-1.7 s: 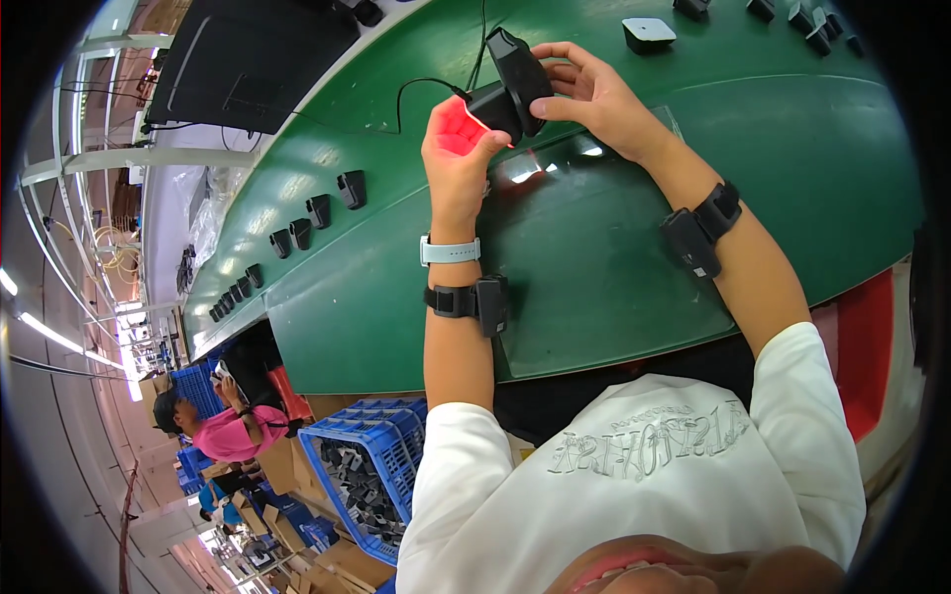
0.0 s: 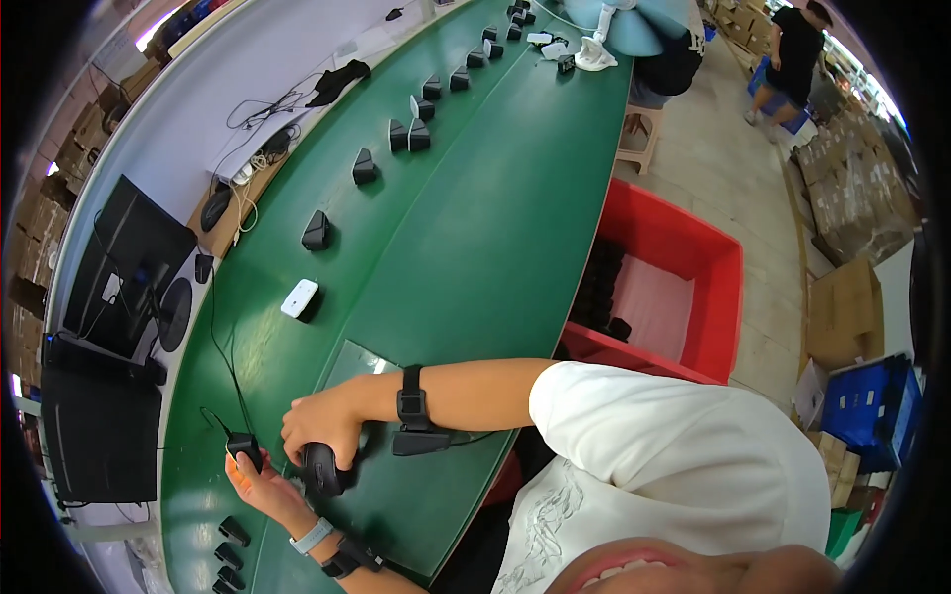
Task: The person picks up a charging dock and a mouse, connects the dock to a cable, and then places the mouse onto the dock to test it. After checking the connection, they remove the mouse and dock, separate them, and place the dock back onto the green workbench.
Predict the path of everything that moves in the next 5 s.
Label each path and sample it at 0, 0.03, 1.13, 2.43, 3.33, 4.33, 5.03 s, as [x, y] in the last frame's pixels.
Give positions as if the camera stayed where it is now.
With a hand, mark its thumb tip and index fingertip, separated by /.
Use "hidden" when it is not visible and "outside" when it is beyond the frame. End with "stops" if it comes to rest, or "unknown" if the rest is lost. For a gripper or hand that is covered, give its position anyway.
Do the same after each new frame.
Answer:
black wireless mouse: [322, 468] [323, 467] [340, 456] stops
black charging dock with white base: [245, 451] [247, 449] [276, 439] [244, 508] hidden [238, 515] [238, 515]
black charging dock with white base: [300, 300] [300, 300] [300, 300] [300, 300] [247, 351] [268, 432] [284, 426]
thin black charging cable: [217, 420] [217, 420] [261, 378] [279, 419] hidden [272, 412] [270, 411]
left hand: [237, 455]/[234, 446] [237, 454]/[235, 446] [295, 427]/[274, 429] [230, 496]/[240, 517] [261, 358]/[237, 337] [290, 436]/[269, 421] [297, 447]/[264, 422]
right hand: [342, 467]/[303, 460] [339, 469]/[301, 460] [286, 409]/[279, 403] [290, 430]/[295, 423] [301, 419]/[298, 412] [283, 412]/[281, 407] [294, 426]/[287, 416]

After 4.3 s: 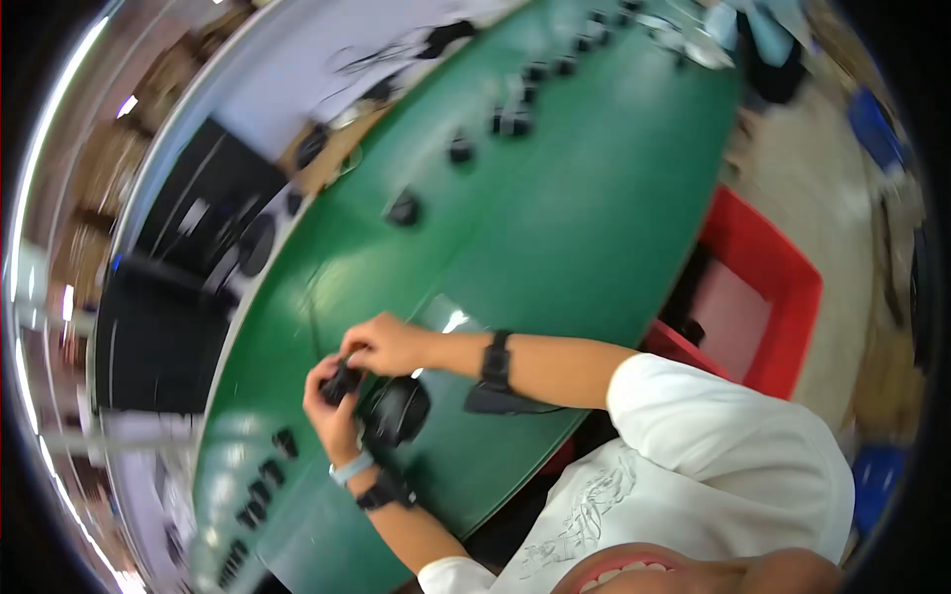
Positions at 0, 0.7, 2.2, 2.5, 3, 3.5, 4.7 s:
black wireless mouse: [397, 410] [397, 410] [397, 410] [397, 410] [374, 404] [347, 353] [340, 345]
black charging dock with white base: [339, 383] [366, 373] [359, 364] [343, 376] [329, 384] [332, 381] [319, 385]
thin black charging cable: [342, 358] [346, 352] [351, 329] [344, 323] [284, 373] stops
left hand: [357, 385]/[337, 367] [360, 395]/[332, 366] [354, 382]/[339, 360] [324, 377]/[328, 370] [307, 375]/[315, 368] [337, 375]/[342, 380] [368, 368]/[335, 341]
right hand: [354, 360]/[352, 355] [363, 375]/[357, 364] [367, 355]/[368, 352] [361, 378]/[361, 349] [394, 406]/[364, 400] [357, 366]/[335, 324] [363, 360]/[337, 317]

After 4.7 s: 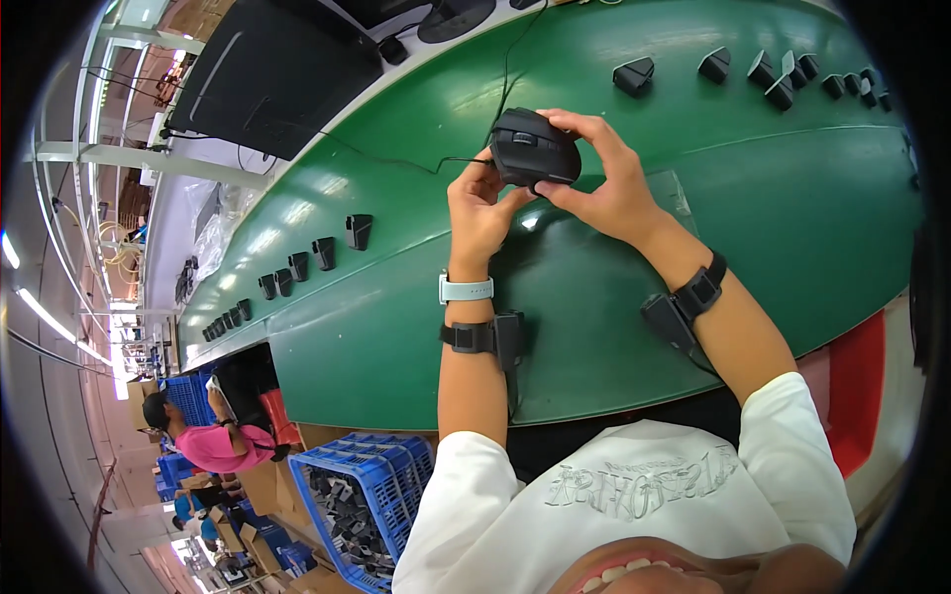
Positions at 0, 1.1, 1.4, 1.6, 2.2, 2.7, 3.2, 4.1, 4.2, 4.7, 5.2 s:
black wireless mouse: [535, 148] [560, 154] [545, 248] [554, 256] stops
black charging dock with white base: [505, 172] [482, 154] [478, 171] [501, 175] [518, 173] [520, 166] [539, 173] [530, 168] stops
thin black charging cable: [458, 159] [458, 159] [458, 159] [458, 159] [538, 117] [555, 116] [575, 119] [562, 116] stops
left hand: [532, 192]/[511, 146] [512, 158]/[491, 130] [511, 153]/[491, 139] [534, 160]/[516, 146] [535, 173]/[519, 157] [538, 176]/[516, 145] [553, 183]/[536, 143] [542, 177]/[529, 155] stops
right hand: [548, 179]/[555, 117] [576, 185]/[555, 133] [575, 258]/[536, 219] [564, 217]/[555, 185] [555, 154]/[547, 138] [559, 146]/[558, 116] [547, 162]/[545, 116] [555, 139]/[552, 105] [556, 139]/[553, 106] [557, 139]/[552, 109] [553, 138]/[550, 113]

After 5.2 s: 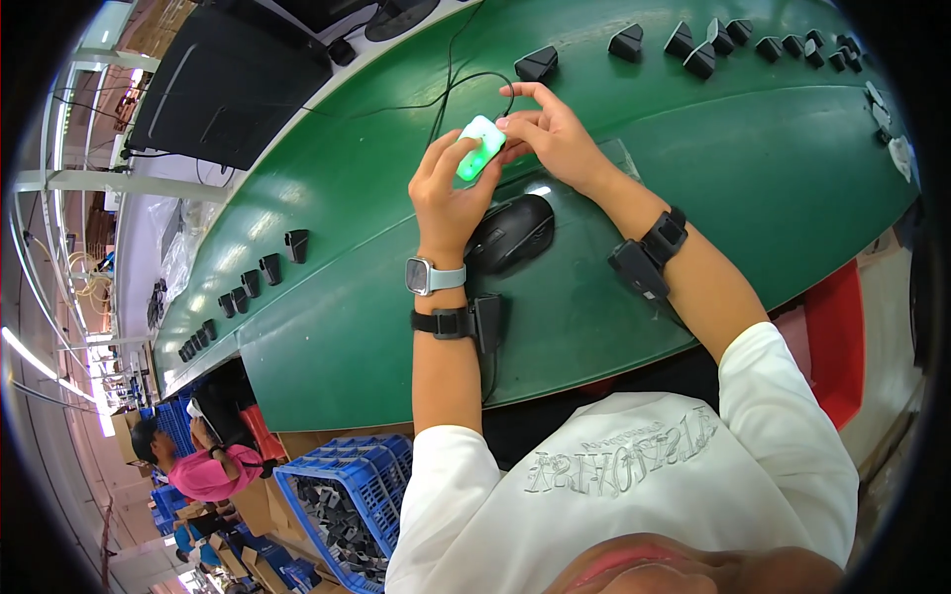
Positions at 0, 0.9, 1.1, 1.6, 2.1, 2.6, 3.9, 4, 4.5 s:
black charging dock with white base: [480, 148] [475, 146] [455, 160] [458, 170] [453, 179] [361, 191] [334, 223] stops
black charging dock with white base: [536, 65] [536, 65] [536, 65] [536, 65] [536, 65] [536, 65] [477, 132] [474, 133] [476, 146]
thin black charging cable: [511, 95] [508, 91] [510, 109] [513, 149] [510, 147] [501, 134] [509, 124] [512, 126] [519, 136]
left hand: [494, 158]/[476, 139] [490, 154]/[469, 134] [469, 159]/[452, 142] [457, 187]/[447, 157] [463, 196]/[446, 156] [348, 171]/[355, 183] [450, 145]/[435, 111] [453, 147]/[437, 113] [460, 156]/[447, 130]
right hand: [502, 121]/[500, 97] [495, 120]/[502, 95] [493, 136]/[494, 100] [479, 171]/[479, 162] [481, 170]/[479, 166] [476, 164]/[482, 163] [484, 143]/[481, 135] [486, 143]/[483, 135] [492, 150]/[492, 144]

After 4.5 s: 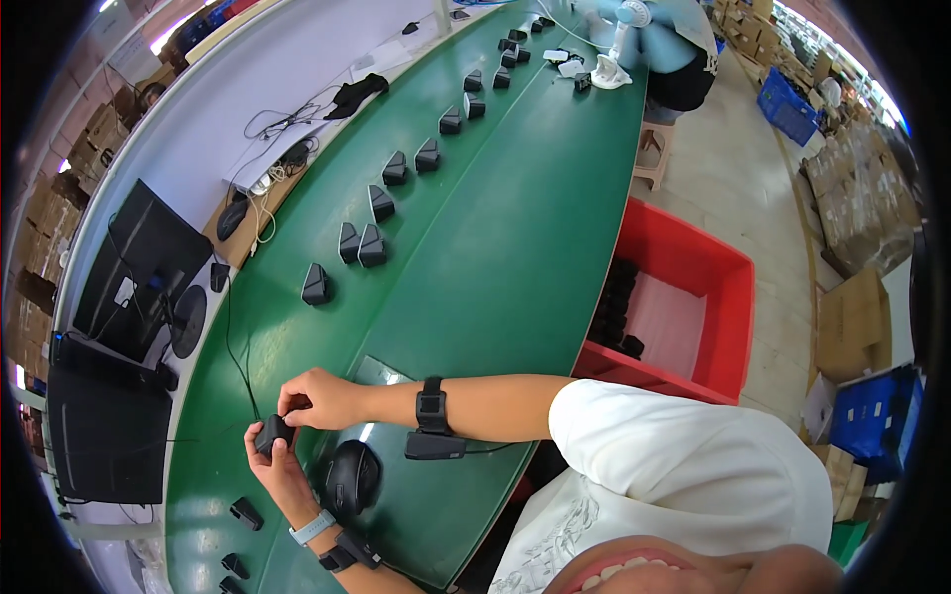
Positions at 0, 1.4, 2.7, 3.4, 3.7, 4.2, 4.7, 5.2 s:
black wireless mouse: [352, 477] [352, 477] [273, 399] [270, 409] [273, 407] [336, 448] [355, 460] [355, 460]
black charging dock with white base: [272, 435] [274, 428] [256, 428] [264, 444] [268, 442] [247, 444] [265, 432] [263, 438]
thin black charging cable: [291, 408] hidden [213, 444] [213, 444] [213, 444] [213, 444] [213, 444] [240, 402]
left hand: [276, 437]/[259, 420] [265, 417]/[276, 414] [294, 419]/[259, 398] [290, 424]/[273, 405] [294, 425]/[276, 405] [248, 425]/[241, 412] [292, 410]/[270, 411] [296, 412]/[272, 413]
right hand: [291, 421]/[289, 415] [292, 393]/[281, 370] [299, 416]/[264, 370] [295, 429]/[259, 384] [295, 430]/[262, 382] [351, 440]/[310, 439] [296, 397]/[297, 387] [288, 387]/[275, 380]

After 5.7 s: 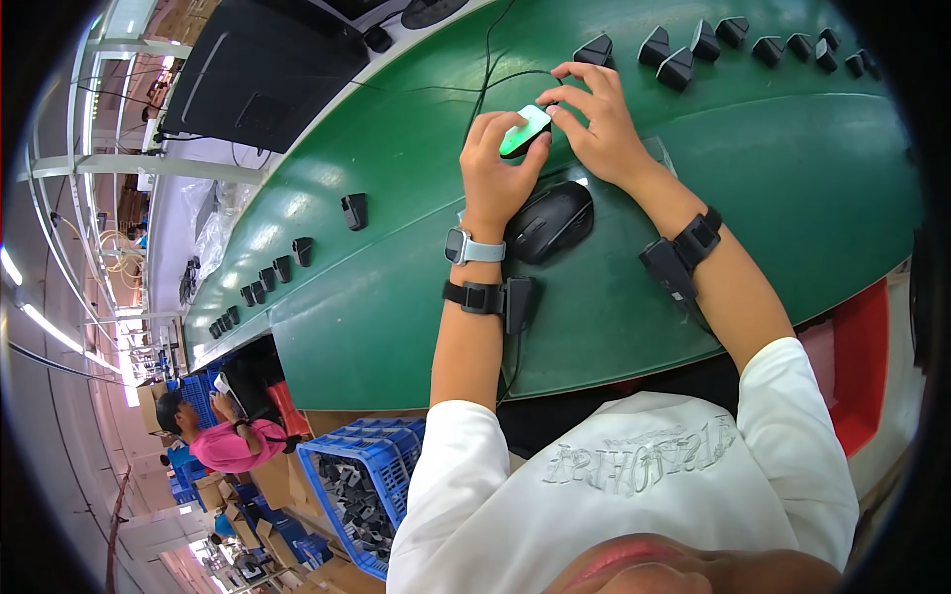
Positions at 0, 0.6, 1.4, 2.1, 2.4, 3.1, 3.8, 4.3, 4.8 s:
black charging dock with white base: [523, 132] [522, 132] [510, 147] [423, 184] [397, 197] stops
black charging dock with white base: [593, 52] [593, 52] [593, 52] [593, 52] [618, 53] [615, 123] [629, 145] [625, 140] [617, 134]
thin black charging cable: [551, 76] [551, 81] [555, 134] [554, 140] [605, 79] [552, 121] [541, 124] [543, 119] [529, 103]
left hand: [544, 137]/[523, 120] [542, 138]/[522, 120] [533, 167]/[514, 129] [439, 115]/[419, 120] [579, 65]/[551, 50] [499, 131]/[491, 106] [512, 145]/[503, 125] [503, 139]/[492, 125] [499, 134]/[502, 134]
right hand: [557, 111]/[546, 100] [556, 113]/[547, 102] [546, 136]/[546, 134] [553, 153]/[563, 159] [607, 73]/[595, 86] [539, 133]/[540, 129] [540, 148]/[545, 136] [536, 140]/[543, 143] [547, 118]/[560, 109]

